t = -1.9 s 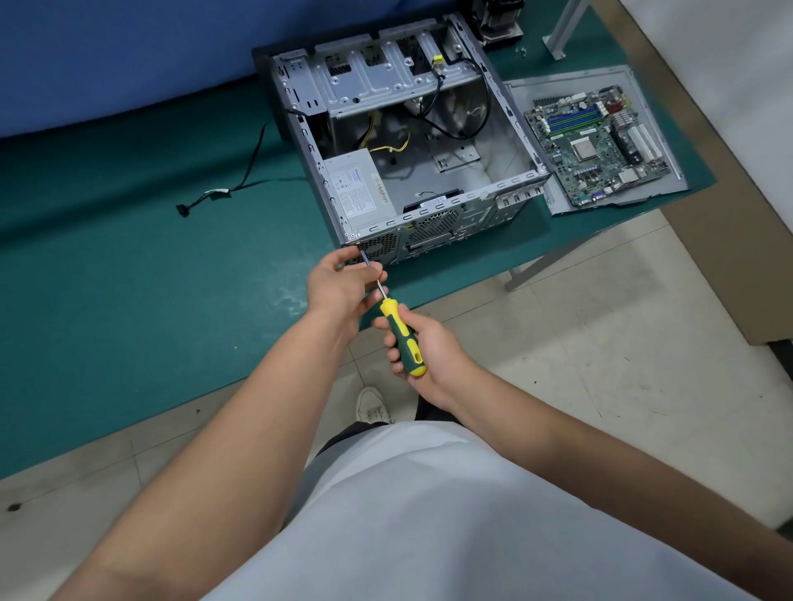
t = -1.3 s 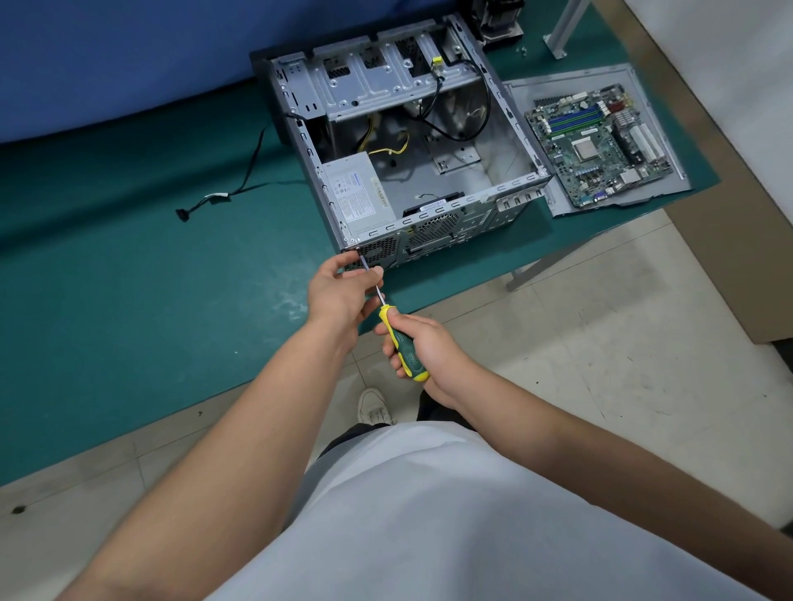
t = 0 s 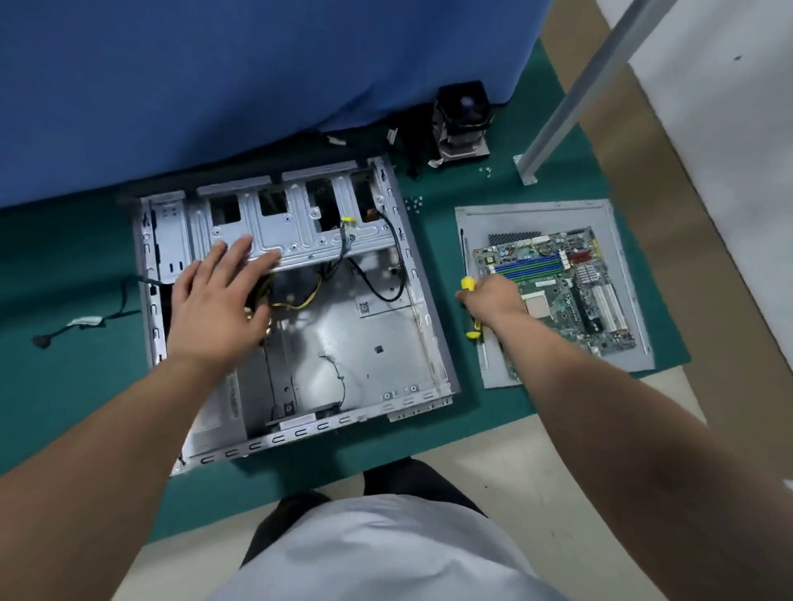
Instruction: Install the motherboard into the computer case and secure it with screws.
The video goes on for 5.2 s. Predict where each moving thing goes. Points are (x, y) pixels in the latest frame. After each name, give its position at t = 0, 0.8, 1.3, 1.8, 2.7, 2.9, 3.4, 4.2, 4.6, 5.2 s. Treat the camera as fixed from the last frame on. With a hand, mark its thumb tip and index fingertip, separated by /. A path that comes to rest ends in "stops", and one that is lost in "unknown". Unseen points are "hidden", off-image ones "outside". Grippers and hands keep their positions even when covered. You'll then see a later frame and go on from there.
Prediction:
yellow and green screwdriver: (471, 295) (433, 286) stops
open metal computer case: (295, 310) (289, 304) (257, 311) stops
yellow and black power cable bundle: (291, 301) (291, 301) (291, 301) (291, 301) (297, 299) (306, 298) (329, 336) (192, 263) (205, 250) (226, 245)
black power lead with white label: (93, 321) (93, 321) (67, 323) (19, 322) outside stops
left hand: (265, 302)/(267, 248) (223, 287)/(221, 248) (157, 277)/(130, 287) (137, 261)/(122, 250) (282, 325)/(269, 303) (289, 322)/(273, 305) (289, 345)/(291, 331) (195, 278)/(174, 287) (208, 273)/(188, 272) (204, 273)/(204, 245)
right hand: (460, 294)/(474, 302) (354, 257)/(357, 260) (389, 310)/(388, 287) (412, 334)/(407, 284) (429, 370)/(446, 348) (431, 372)/(445, 351) (431, 370)/(447, 349) (427, 369)/(445, 351) (426, 367)/(445, 348) (363, 352)/(369, 319)

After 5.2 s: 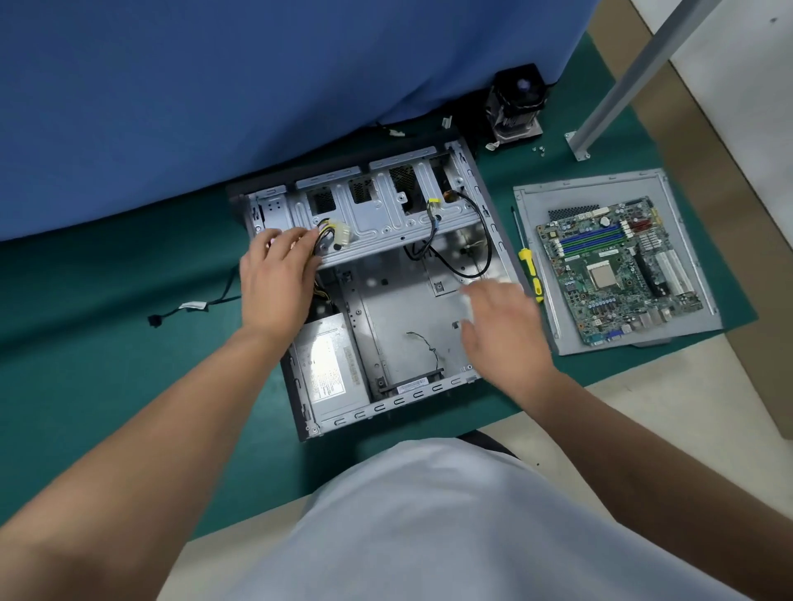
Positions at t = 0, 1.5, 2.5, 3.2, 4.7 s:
open metal computer case: (382, 283) (382, 283) (382, 283) (382, 283) (365, 291)
yellow and black power cable bundle: (325, 233) (331, 235) (332, 238) (329, 239) (353, 365)
thin fan wire with white plug: (426, 342) hidden hidden (429, 375) (488, 287)
left hand: (314, 258)/(310, 232) (318, 256)/(318, 227) (317, 255)/(318, 228) (316, 256)/(316, 221) (320, 311)/(359, 253)
right hand: (460, 321)/(460, 292) (425, 365)/(409, 369) (428, 365)/(408, 372) (443, 363)/(424, 361) (504, 297)/(506, 293)

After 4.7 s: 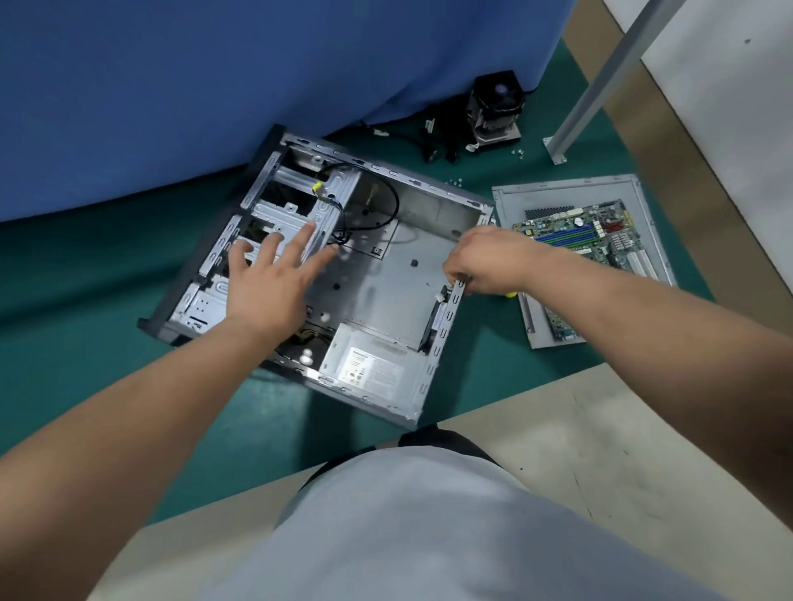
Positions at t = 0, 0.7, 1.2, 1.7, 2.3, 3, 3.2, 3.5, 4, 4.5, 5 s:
open metal computer case: (328, 275) (335, 291) (336, 294) (347, 321) (348, 328) (335, 316) stops
yellow and black power cable bundle: (304, 337) (318, 372) stops
black port cable with white tag: (394, 135) (394, 135) (394, 135) (394, 135) (394, 135) (394, 135) (394, 135) (394, 135) (394, 135) (403, 126) (422, 103)
left hand: (288, 296)/(326, 241) (327, 327)/(332, 320) (343, 324)/(314, 329) (374, 339)/(352, 343) (360, 349)/(334, 356) (331, 277)/(325, 239) (329, 276)/(324, 237) (337, 261)/(328, 226) (343, 178)/(341, 186) (339, 178)/(337, 189) (346, 174)/(338, 166)
right hand: (466, 288)/(467, 282) (456, 247)/(428, 231) (443, 301)/(466, 244) (455, 297)/(462, 236) (456, 308)/(461, 249) (410, 248)/(425, 217) (411, 247)/(424, 222) (404, 251)/(420, 221) (450, 164)/(456, 161) (424, 157)/(436, 151) (445, 142)/(442, 144)

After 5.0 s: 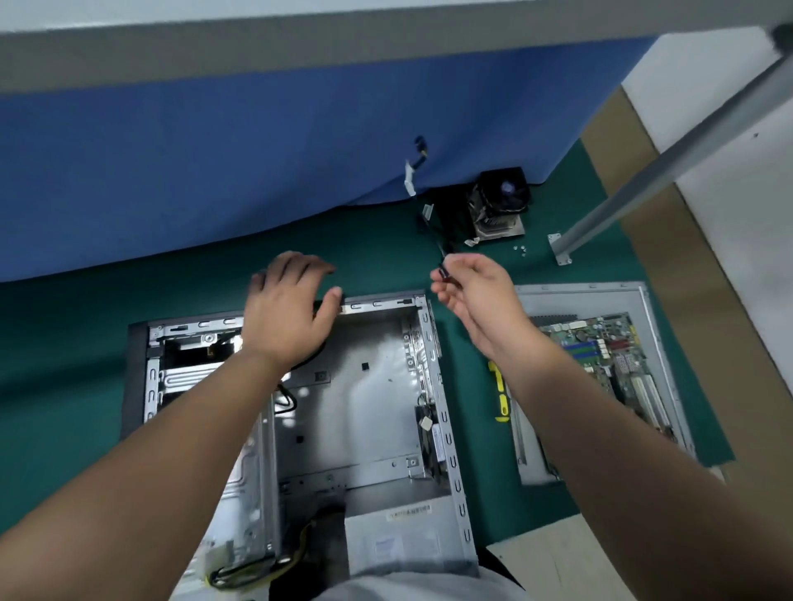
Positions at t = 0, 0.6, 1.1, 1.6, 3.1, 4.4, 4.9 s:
black port cable with white tag: (425, 213) (387, 419) (405, 425) (416, 432) (401, 460) (398, 474) (384, 482)
left hand: (330, 288)/(323, 273) (378, 437)/(366, 431) (399, 438)/(392, 434) (364, 462)/(388, 445) (402, 450)/(416, 453) (415, 462)/(429, 459) (415, 462)/(430, 460)
right hand: (448, 262)/(444, 264) (395, 424)/(390, 425) (411, 434)/(410, 412) (429, 439)/(420, 425) (452, 424)/(441, 422) (457, 427)/(444, 429) (458, 428)/(442, 427)

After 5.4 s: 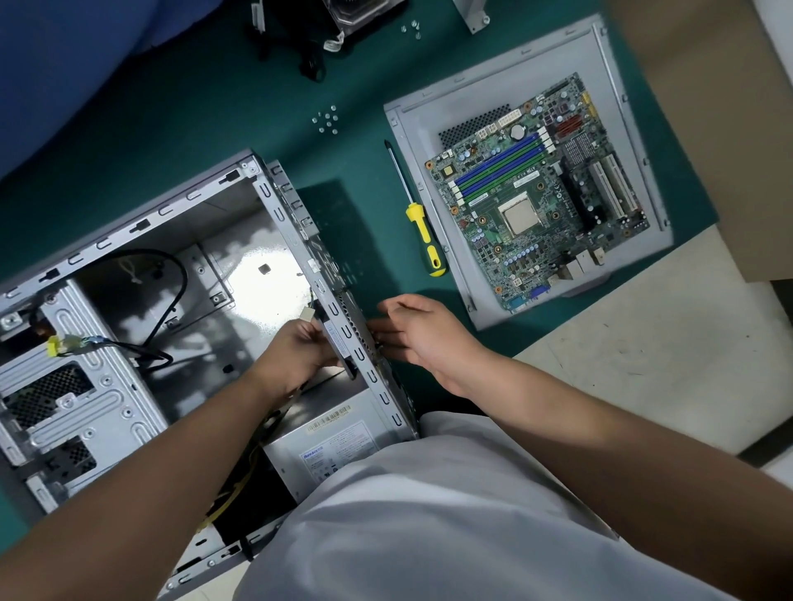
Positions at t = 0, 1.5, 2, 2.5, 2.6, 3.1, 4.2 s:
small silver screw: hidden hidden hidden hidden hidden (337, 120) (376, 313)
right hand: (388, 308)/(377, 308) (409, 313)/(400, 307) (403, 312)/(393, 306) (364, 223)/(355, 219) (361, 178)/(353, 174) (343, 134)/(346, 126) (375, 322)/(375, 313)

